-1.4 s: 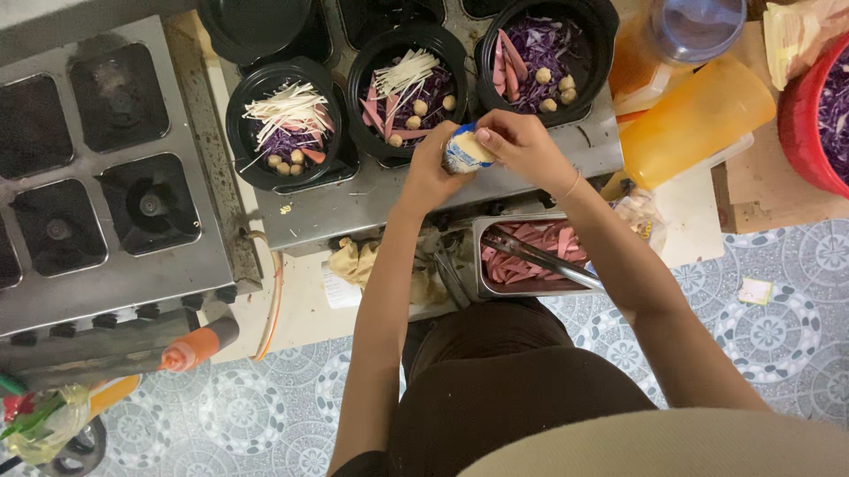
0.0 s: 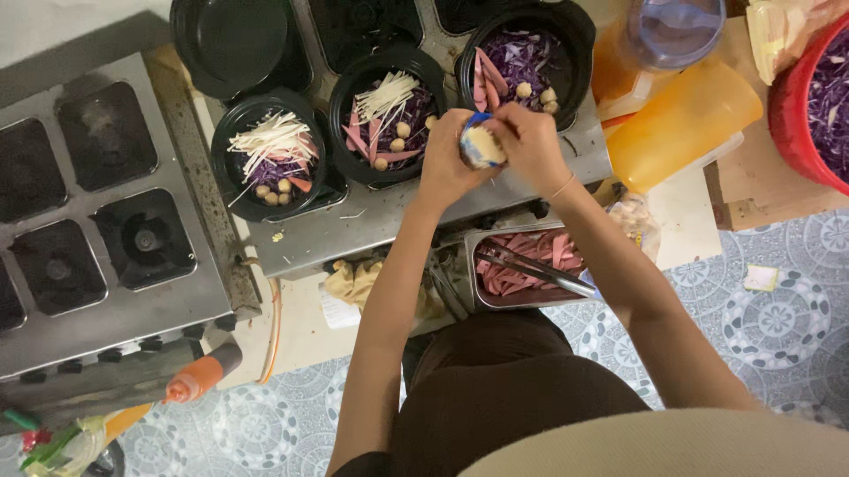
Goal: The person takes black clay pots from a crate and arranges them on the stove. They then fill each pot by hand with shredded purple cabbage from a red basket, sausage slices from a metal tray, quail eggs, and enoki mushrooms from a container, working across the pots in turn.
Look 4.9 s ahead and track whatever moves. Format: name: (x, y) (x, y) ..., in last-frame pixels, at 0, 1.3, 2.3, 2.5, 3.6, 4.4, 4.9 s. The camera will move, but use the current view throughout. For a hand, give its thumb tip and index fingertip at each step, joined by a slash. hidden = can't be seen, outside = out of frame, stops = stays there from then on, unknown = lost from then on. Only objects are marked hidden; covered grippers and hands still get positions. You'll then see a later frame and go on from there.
blue and clear enoki mushroom packet: (482, 143) (468, 126) (463, 132) (462, 128) (469, 138) (463, 138) (461, 133)
bunch of white enoki mushrooms: hidden hidden hidden hidden (488, 136) (486, 120) (487, 117)
left hand: (502, 164)/(481, 125) (484, 145)/(468, 113) (482, 154)/(461, 120) (484, 144)/(459, 114) (499, 155)/(472, 126) (485, 149)/(475, 126) (490, 137)/(482, 127)
right hand: (490, 123)/(493, 123) (558, 33)/(556, 29) (519, 71)/(521, 59) (479, 122)/(484, 119) (494, 114)/(487, 130) (504, 95)/(494, 110) (505, 103)/(501, 115)

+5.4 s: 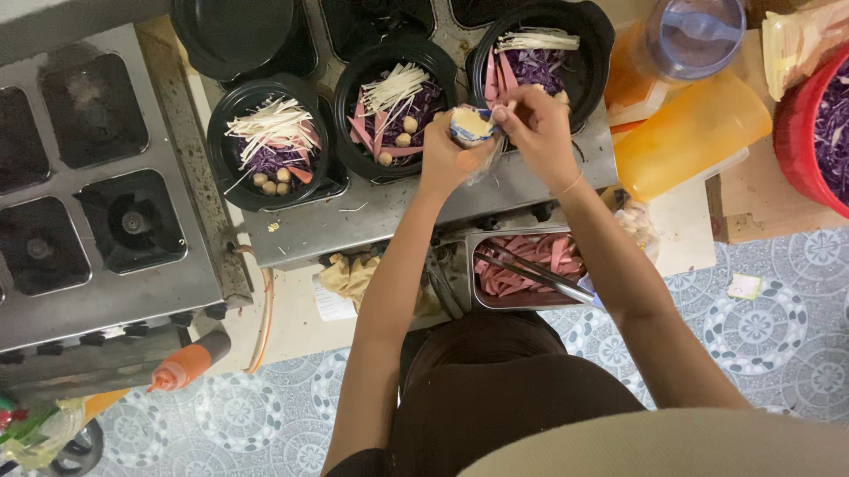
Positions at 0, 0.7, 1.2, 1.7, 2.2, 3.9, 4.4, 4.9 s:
blue and clear enoki mushroom packet: (471, 126) (457, 137) (461, 136) (467, 152) (438, 240) (244, 276) (319, 272) (431, 256)
bunch of white enoki mushrooms: (505, 110) (540, 35) (536, 39) (539, 50) stops
left hand: (498, 138)/(489, 125) (474, 151)/(461, 138) (480, 153)/(468, 136) (486, 167)/(472, 143) (466, 218)/(451, 191) (324, 264)/(308, 237) (372, 259)/(360, 237) (454, 245)/(438, 220)
right hand: (504, 106)/(505, 108) (579, 39)/(579, 31) (572, 49)/(570, 46) (498, 150)/(492, 138) (497, 199)/(496, 190) (354, 80)/(361, 71) (446, 66)/(453, 57) unknown

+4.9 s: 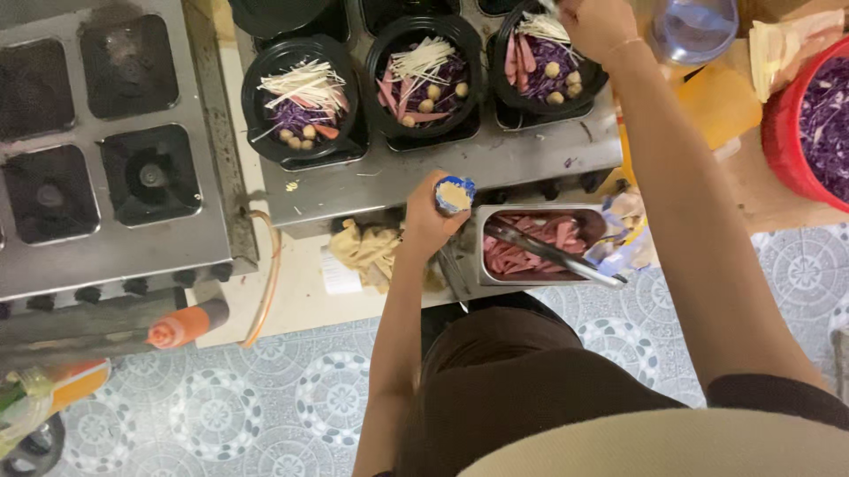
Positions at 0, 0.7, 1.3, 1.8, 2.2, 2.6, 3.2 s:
blue and clear enoki mushroom packet: (454, 195) (442, 184) (407, 235) (394, 310) (525, 330) (830, 226) (845, 128)
small bunch of white enoki mushrooms: hidden (542, 15) (565, 35) (565, 35) (565, 35) (565, 35) hidden
left hand: (467, 211)/(453, 184) (456, 195)/(436, 172) (439, 231)/(413, 205) (432, 300)/(423, 266) (520, 328)/(521, 280) (651, 275)/(664, 239) (550, 229)/(552, 221)

